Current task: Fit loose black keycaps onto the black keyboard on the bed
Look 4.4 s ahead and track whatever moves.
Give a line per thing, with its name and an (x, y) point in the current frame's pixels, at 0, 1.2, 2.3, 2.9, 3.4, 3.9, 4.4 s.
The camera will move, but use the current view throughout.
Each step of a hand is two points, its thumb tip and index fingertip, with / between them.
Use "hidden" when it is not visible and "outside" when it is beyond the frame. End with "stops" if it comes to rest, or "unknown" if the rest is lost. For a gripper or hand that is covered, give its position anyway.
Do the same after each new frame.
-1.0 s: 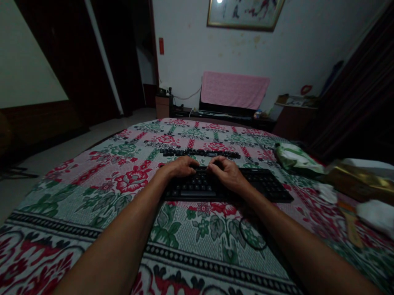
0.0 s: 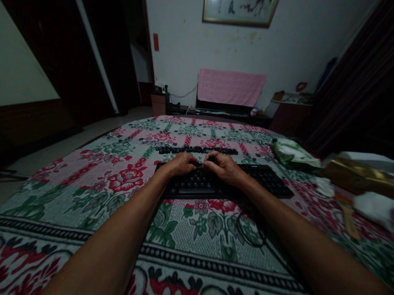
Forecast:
small thin prying tool: (205, 162) (204, 161) (221, 151) (225, 154) stops
black keycap: (199, 166) (200, 166) (203, 163) (184, 148) (190, 150) stops
left hand: (193, 168)/(200, 168) (195, 168)/(202, 168) (200, 167)/(202, 164) (184, 147)/(184, 145) (190, 154)/(192, 153) stops
right hand: (206, 163)/(205, 163) (207, 159)/(207, 161) (222, 148)/(222, 150) (225, 152)/(224, 155) stops

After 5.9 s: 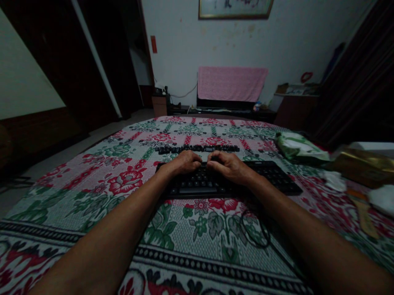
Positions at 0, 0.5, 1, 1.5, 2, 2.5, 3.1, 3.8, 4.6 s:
small thin prying tool: (208, 161) (208, 162) (213, 155) (222, 150) stops
black keycap: hidden (204, 165) (202, 165) (210, 170) (194, 152) (190, 156) (191, 155) (194, 149) (197, 148)
left hand: (198, 164)/(202, 167) (199, 166)/(203, 167) (200, 166)/(202, 168) (210, 173)/(208, 173) (194, 153)/(194, 154) (189, 158)/(190, 158) (191, 160)/(191, 160) (194, 149)/(192, 151) (196, 153)/(197, 151)
right hand: (210, 162)/(208, 164) (211, 160)/(210, 161) (213, 157)/(212, 158) (222, 148)/(223, 151) (221, 152)/(222, 155) stops

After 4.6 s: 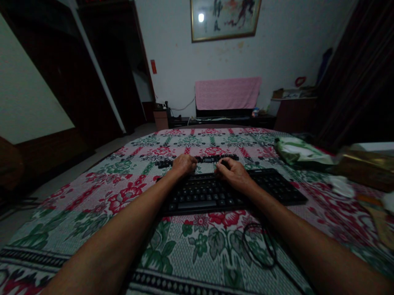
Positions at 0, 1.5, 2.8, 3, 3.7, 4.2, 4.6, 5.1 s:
small thin prying tool: (219, 163) (211, 169) (209, 169) (209, 168) (207, 172) (223, 162) stops
black keycap: hidden hidden (208, 173) (211, 172) (207, 173) (189, 168) (187, 168) (200, 160)
left hand: (194, 165)/(196, 163) (196, 176)/(200, 180) (208, 175)/(207, 174) (208, 175)/(206, 175) (206, 172)/(204, 172) (188, 173)/(189, 173) (185, 174)/(187, 172) (198, 164)/(199, 161)
right hand: (217, 164)/(217, 167) (212, 172)/(211, 172) (211, 168)/(210, 168) (211, 168)/(211, 167) (209, 174)/(206, 173) (223, 162)/(222, 164) stops

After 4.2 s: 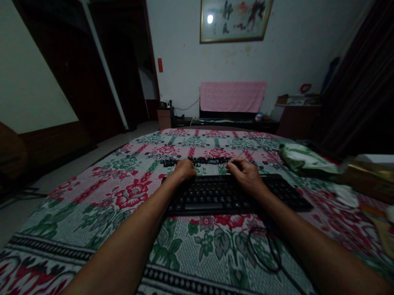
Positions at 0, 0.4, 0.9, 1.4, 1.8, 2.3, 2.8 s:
black keycap: (195, 168) (192, 168) (205, 161) (205, 161) (205, 160) hidden hidden
left hand: (193, 173)/(194, 173) (190, 174)/(192, 172) (203, 165)/(204, 161) (202, 165)/(204, 163) (202, 164)/(204, 163) (205, 177)/(208, 175) (207, 178)/(209, 174)

